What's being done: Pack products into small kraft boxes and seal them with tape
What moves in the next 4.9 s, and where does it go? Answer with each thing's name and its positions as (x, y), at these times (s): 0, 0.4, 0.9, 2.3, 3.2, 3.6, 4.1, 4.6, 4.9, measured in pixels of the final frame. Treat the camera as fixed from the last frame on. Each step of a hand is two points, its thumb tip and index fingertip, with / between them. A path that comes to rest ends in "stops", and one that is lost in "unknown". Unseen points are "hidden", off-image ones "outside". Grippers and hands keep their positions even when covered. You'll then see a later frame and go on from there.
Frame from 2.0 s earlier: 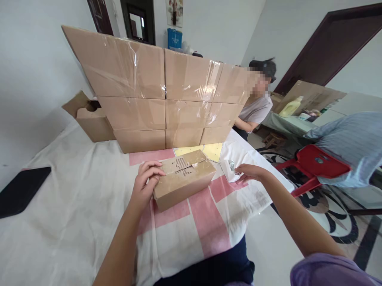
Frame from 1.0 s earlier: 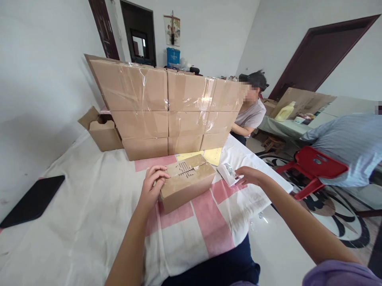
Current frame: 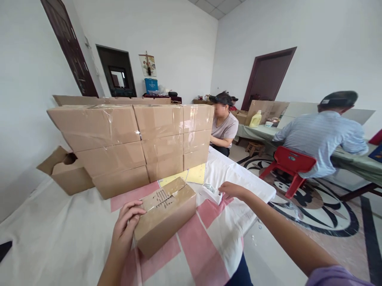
small kraft box with black print: (165, 214) (166, 212) (214, 189) stops
right hand: (217, 191)/(220, 192) (219, 193)/(222, 195) (221, 192)/(222, 195) (223, 197)/(223, 199) (224, 198)/(226, 195) (222, 198)/(224, 196) (223, 200)/(226, 196) stops

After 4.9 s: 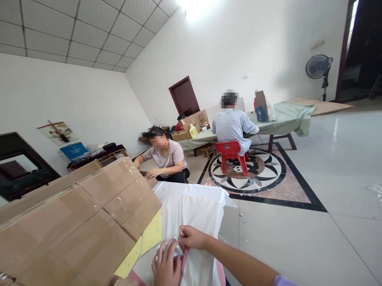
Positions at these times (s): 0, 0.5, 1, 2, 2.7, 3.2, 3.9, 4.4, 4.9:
small kraft box with black print: (122, 282) (122, 282) (122, 282) (122, 282) (122, 282) (122, 282) outside outside outside
small white tape dispenser: (174, 249) (175, 250) (176, 250) (176, 251) (175, 217) stops
strip of clear tape: hidden hidden hidden (183, 226) (183, 223) (142, 282) outside outside outside
left hand: (173, 256)/(178, 243) (172, 256)/(177, 243) (173, 256)/(178, 243) (170, 252)/(180, 237) (173, 221)/(177, 219) outside outside outside outside
right hand: (180, 245)/(183, 237) (177, 244)/(181, 235) (185, 247)/(183, 241) (187, 223)/(189, 219) (183, 224)/(186, 224) (151, 280)/(149, 277) outside stops

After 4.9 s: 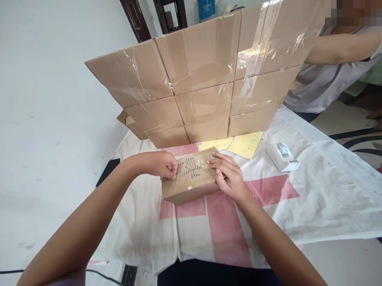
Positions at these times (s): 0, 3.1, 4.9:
small kraft box with black print: (191, 176) (189, 187) (289, 115)
left hand: (174, 177)/(169, 177) (167, 187)/(162, 175) (187, 207)/(191, 190)
right hand: (217, 169)/(210, 169) (212, 198)/(217, 165) (287, 117)/(307, 104)

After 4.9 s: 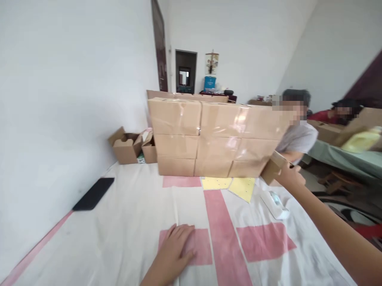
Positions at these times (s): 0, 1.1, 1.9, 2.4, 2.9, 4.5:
small kraft box with glossy taped flaps: (127, 148) (130, 149) (127, 151) (125, 150) (119, 187) (226, 243)
black and white product tube: hidden (137, 154) (138, 155) (137, 156) (148, 189) (209, 222)
left hand: (191, 251)/(196, 230) (115, 154)/(120, 156) (108, 156)/(113, 158) (103, 155)/(112, 161) (70, 215)/(87, 204) (185, 193)/(188, 209)
right hand: (273, 170)/(283, 164) (136, 159)/(136, 156) (135, 162)/(136, 157) (135, 159)/(135, 157) (133, 203)/(129, 208) (216, 231)/(211, 218)

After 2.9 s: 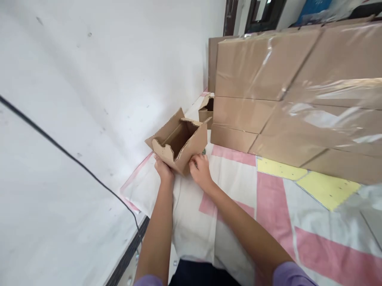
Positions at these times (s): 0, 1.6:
small kraft box with glossy taped flaps: (180, 144) (281, 237)
black and white product tube: (203, 153) (271, 212)
left hand: (154, 154)/(162, 150) (239, 169)/(238, 183)
right hand: (190, 160)/(187, 162) (280, 226)/(275, 209)

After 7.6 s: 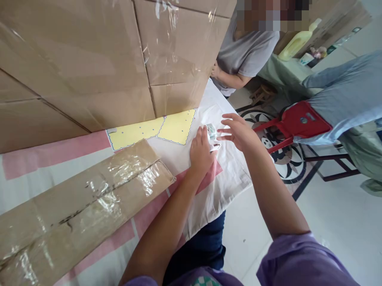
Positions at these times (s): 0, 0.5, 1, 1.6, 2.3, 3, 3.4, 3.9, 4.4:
left hand: (215, 149)/(206, 127) (214, 149)/(205, 125) (213, 149)/(206, 127) (213, 149)/(207, 127) (213, 150)/(207, 127) (212, 150)/(214, 130) (212, 149)/(212, 130) (215, 150)/(213, 131) (216, 149)/(214, 134)
right hand: (221, 122)/(221, 117) (214, 136)/(218, 142) (212, 127)/(216, 130) (215, 122)/(216, 138) (222, 137)/(222, 139) (225, 138)/(220, 140) (228, 140)/(222, 144) (219, 136)/(217, 144) (219, 150)/(221, 154)

